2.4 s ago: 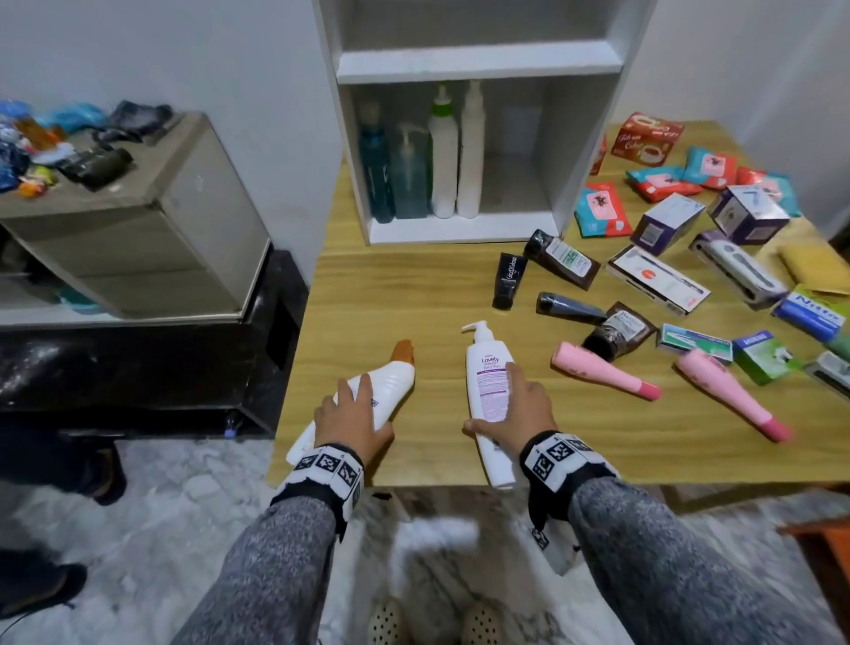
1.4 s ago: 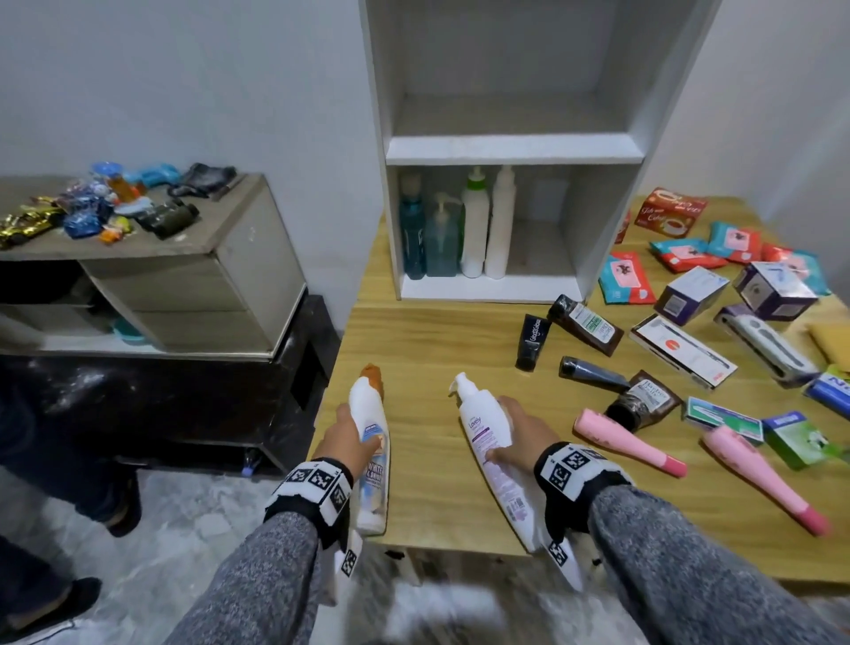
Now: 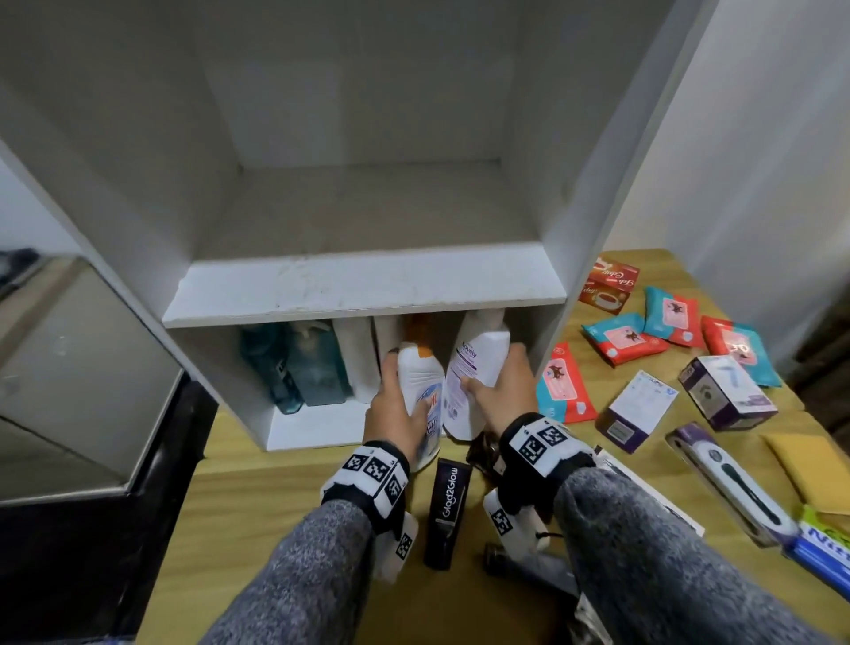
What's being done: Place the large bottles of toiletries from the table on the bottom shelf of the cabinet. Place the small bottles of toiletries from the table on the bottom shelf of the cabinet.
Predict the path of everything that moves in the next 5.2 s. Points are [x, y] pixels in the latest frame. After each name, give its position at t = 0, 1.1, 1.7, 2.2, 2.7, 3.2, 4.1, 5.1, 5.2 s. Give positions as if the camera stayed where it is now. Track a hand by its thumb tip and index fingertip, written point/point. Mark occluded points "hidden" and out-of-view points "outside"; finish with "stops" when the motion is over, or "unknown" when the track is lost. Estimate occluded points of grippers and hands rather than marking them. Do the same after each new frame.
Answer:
white bottle with orange cap: [420, 392] [416, 393] [428, 377] [427, 363] [426, 358] [425, 355] [423, 341] stops
white pump lotion bottle: [474, 372] [464, 379] [465, 373] [460, 356] [458, 353] [456, 352] [458, 345] stops
left hand: [424, 398]/[397, 351] [427, 417]/[383, 376] [427, 419]/[410, 386] [430, 394]/[417, 384] [430, 386]/[419, 390] [430, 381]/[420, 389] [435, 404]/[426, 394] outside outside
right hand: [468, 379]/[497, 357] [457, 414]/[478, 375] [458, 414]/[476, 380] [454, 394]/[470, 371] [454, 385]/[468, 372] [454, 382]/[465, 376] [462, 390]/[468, 375] outside outside

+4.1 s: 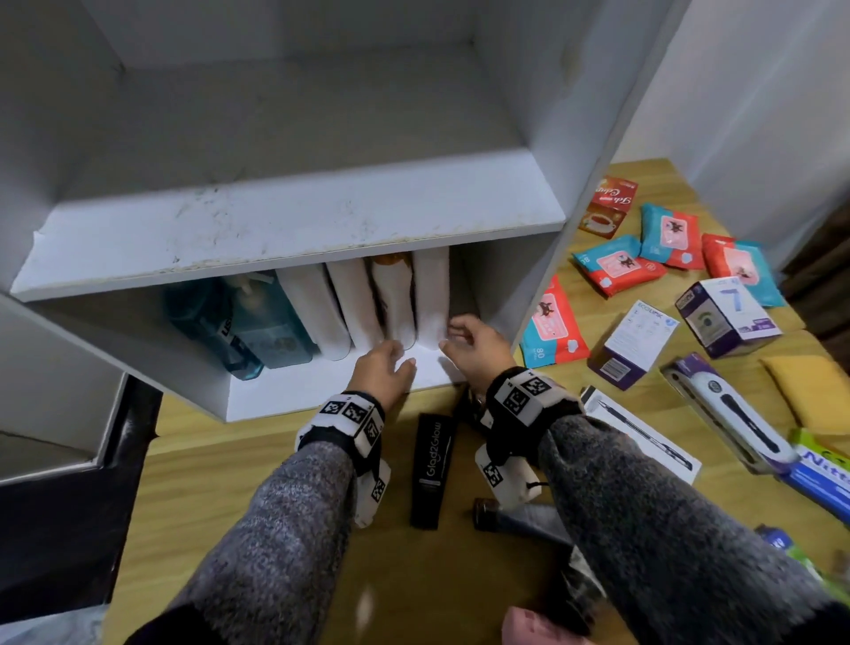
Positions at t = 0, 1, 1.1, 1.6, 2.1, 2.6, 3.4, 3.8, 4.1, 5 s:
small pink bottle: hidden outside [575, 633] [541, 618] [555, 583] [391, 372] [414, 353] stops
small pink bottle: hidden [729, 639] [726, 631] [739, 622] [689, 508] [463, 352] [453, 347] stops
left hand: [411, 358]/[401, 347] outside outside outside [573, 570]/[573, 526] [397, 352]/[397, 323] [418, 333]/[422, 304] [413, 325]/[412, 301] [411, 320]/[410, 296] [417, 324]/[411, 299]
right hand: [441, 340]/[447, 321] outside outside outside [712, 510]/[710, 457] [472, 334]/[468, 307] [453, 330]/[457, 310] [460, 318]/[455, 299] [456, 316]/[459, 299] [448, 321]/[454, 300]

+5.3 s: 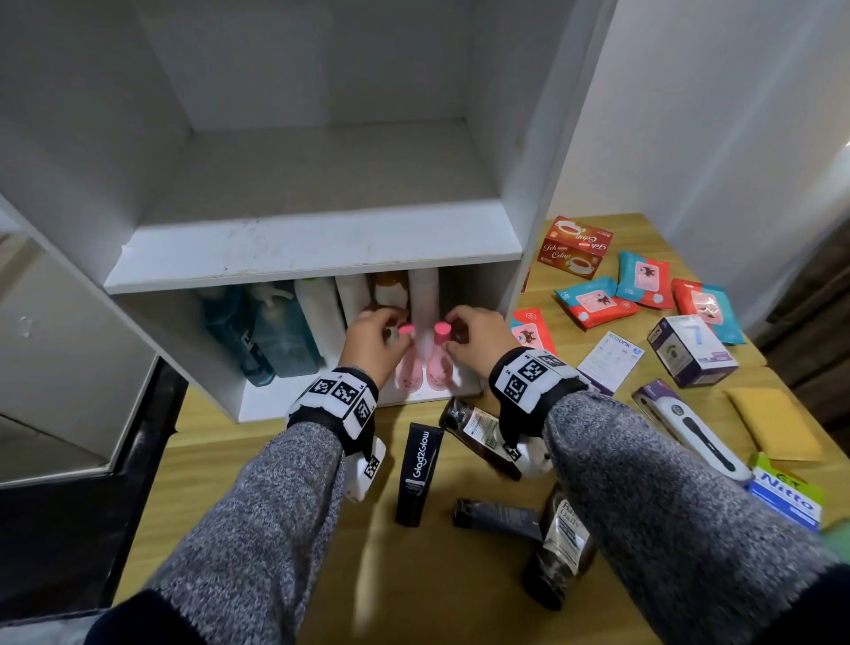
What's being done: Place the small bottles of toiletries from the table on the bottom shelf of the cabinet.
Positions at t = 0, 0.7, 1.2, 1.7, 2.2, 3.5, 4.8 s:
brown tube with white label: [560, 545] [560, 545] [566, 529] [547, 539] [519, 566] [300, 386] [317, 374]
brown tube with green-white label: [481, 434] [481, 434] [481, 436] [478, 436] [476, 437] [348, 373] [363, 370]
left hand: [408, 331]/[403, 313] [557, 516]/[545, 499] [587, 544]/[550, 497] [562, 538]/[535, 514] [506, 529]/[504, 525] [281, 366]/[284, 361] [299, 351]/[298, 339]
right hand: [448, 344]/[446, 321] [520, 450]/[519, 431] [509, 453]/[509, 424] [503, 457]/[513, 437] [504, 453]/[512, 430] [352, 345]/[332, 340] [366, 345]/[349, 335]

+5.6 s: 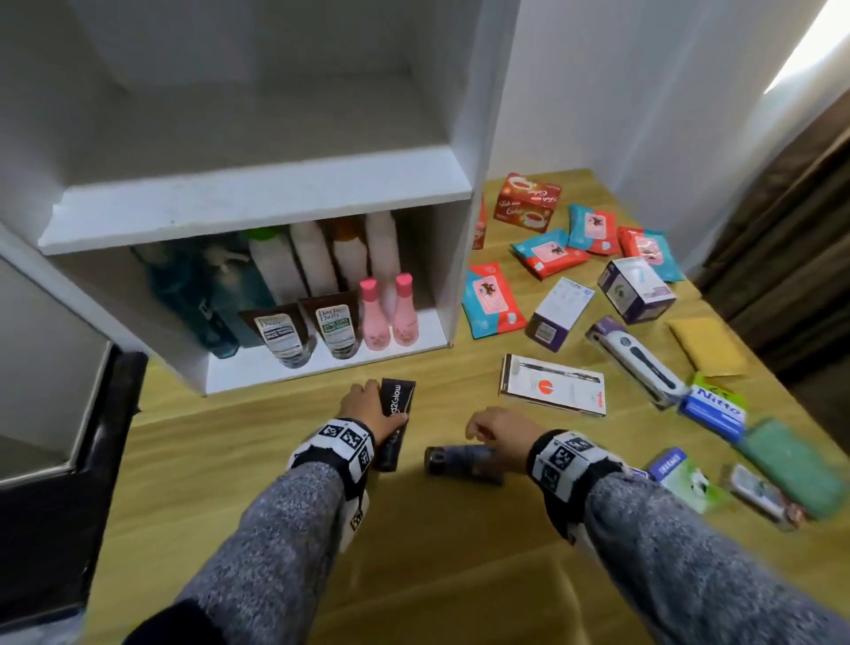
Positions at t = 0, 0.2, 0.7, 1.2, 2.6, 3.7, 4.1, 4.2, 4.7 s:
black Glad2Glow tube: [392, 423] [395, 421] [350, 425] [213, 409] [204, 354] [205, 353] [197, 352] [193, 352] [210, 358]
blue-grey tube: [464, 461] [459, 464] [438, 438] [295, 384] [241, 349] stops
left hand: [405, 415]/[377, 390] [412, 419]/[382, 387] [353, 414]/[337, 384] [204, 403]/[201, 396] [193, 355]/[191, 332] [182, 349]/[182, 321] [175, 333]/[177, 313] [181, 329]/[183, 312] [424, 324]/[427, 319]
right hand: [475, 468]/[472, 440] [476, 482]/[470, 444] [454, 420]/[446, 419] [296, 364]/[291, 366] [236, 333]/[229, 334] [238, 336]/[225, 326] [238, 328]/[228, 320] [248, 322]/[239, 315] [475, 319]/[465, 314]

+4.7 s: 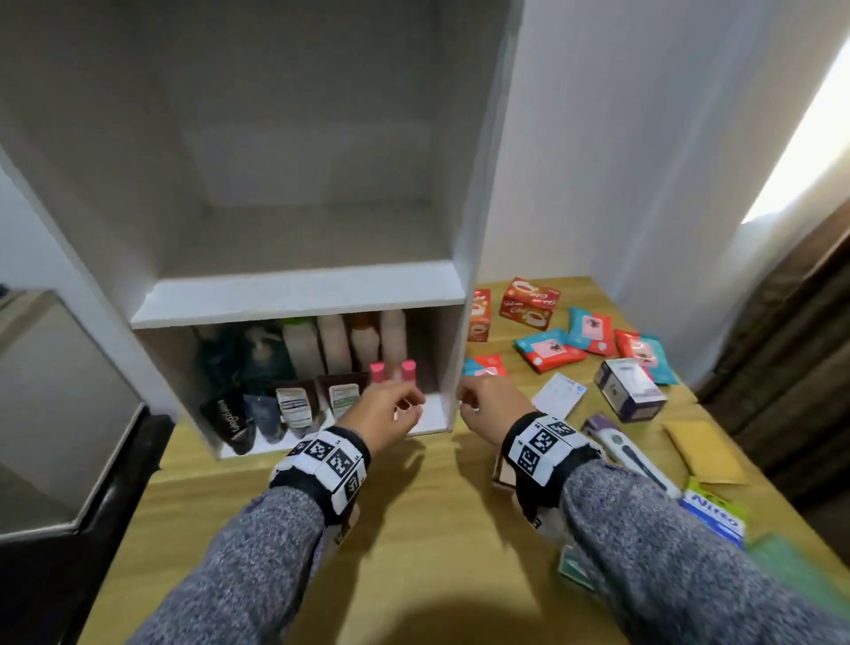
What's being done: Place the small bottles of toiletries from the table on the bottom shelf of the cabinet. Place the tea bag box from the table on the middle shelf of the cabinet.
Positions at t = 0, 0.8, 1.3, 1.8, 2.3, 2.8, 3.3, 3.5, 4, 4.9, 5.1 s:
red tea bag box: [479, 315] [479, 315] [477, 305] [520, 289] [578, 300] [423, 339] [184, 282] [203, 273] [201, 266] stops
red tea bag box: [529, 303] [529, 303] [530, 297] [581, 276] [674, 287] [542, 330] [342, 266] [339, 259] [350, 248] [245, 199] [211, 198]
left hand: [419, 405]/[423, 402] [521, 312]/[505, 300] [499, 323]/[459, 300] [541, 291]/[501, 278] [602, 304]/[560, 274] [434, 354]/[408, 292] [217, 288]/[161, 271] [230, 296]/[179, 278] [229, 329]/[216, 270] [105, 289]/[59, 242] [88, 282]/[44, 234]
right hand: [465, 404]/[457, 400] [598, 317]/[594, 294] [535, 319]/[535, 283] [587, 291]/[588, 260] [675, 295]/[690, 256] [535, 329]/[562, 283] [318, 269]/[349, 217] [316, 259]/[341, 214] [339, 241]/[352, 203] [190, 183]/[242, 151] [137, 181]/[205, 155]

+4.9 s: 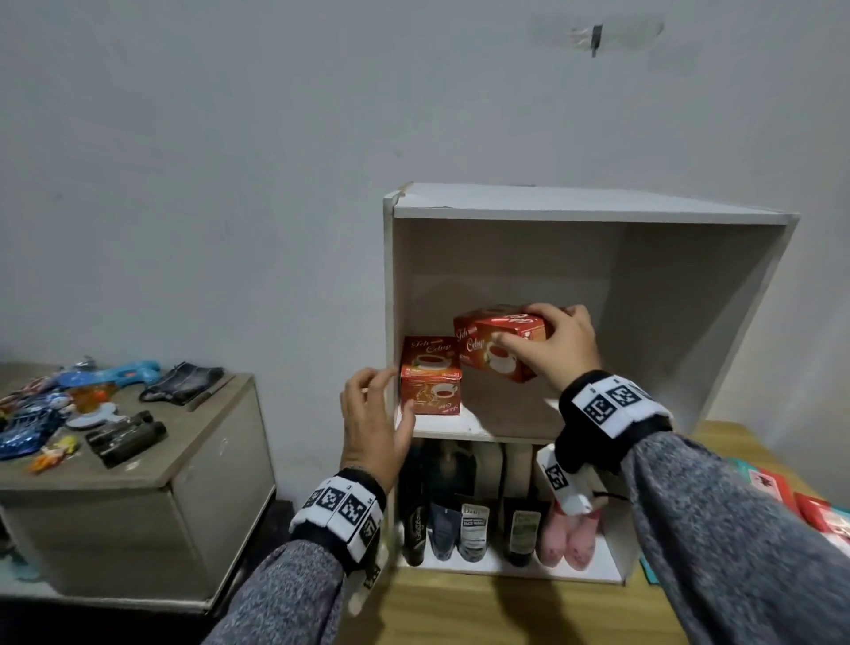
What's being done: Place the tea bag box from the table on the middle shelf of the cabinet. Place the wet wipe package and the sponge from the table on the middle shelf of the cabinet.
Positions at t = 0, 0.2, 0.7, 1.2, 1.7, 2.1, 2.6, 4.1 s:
red tea bag box: [499, 342] [469, 337] [436, 344] [434, 338] [420, 332] [420, 332] [420, 332] hidden
red and teal wet wipe pack: [663, 551] [663, 551] [663, 551] [663, 551] [663, 551] [663, 551] [663, 551] [688, 504]
red and teal wet wipe pack: [724, 505] [724, 505] [724, 505] [724, 505] [724, 505] [724, 505] [724, 505] [736, 472]
left hand: [408, 404]/[391, 368] [396, 397]/[374, 358] [391, 399]/[386, 368] [391, 398]/[386, 368] [403, 414]/[386, 393] [587, 509]/[579, 501] [748, 512]/[735, 507] [688, 496]/[658, 464]
right hand: [496, 336]/[520, 312] [456, 331]/[490, 312] [435, 355]/[454, 322] [437, 350]/[458, 317] [485, 388]/[482, 369] [691, 507]/[678, 501] outside/[843, 503] [731, 456]/[720, 434]

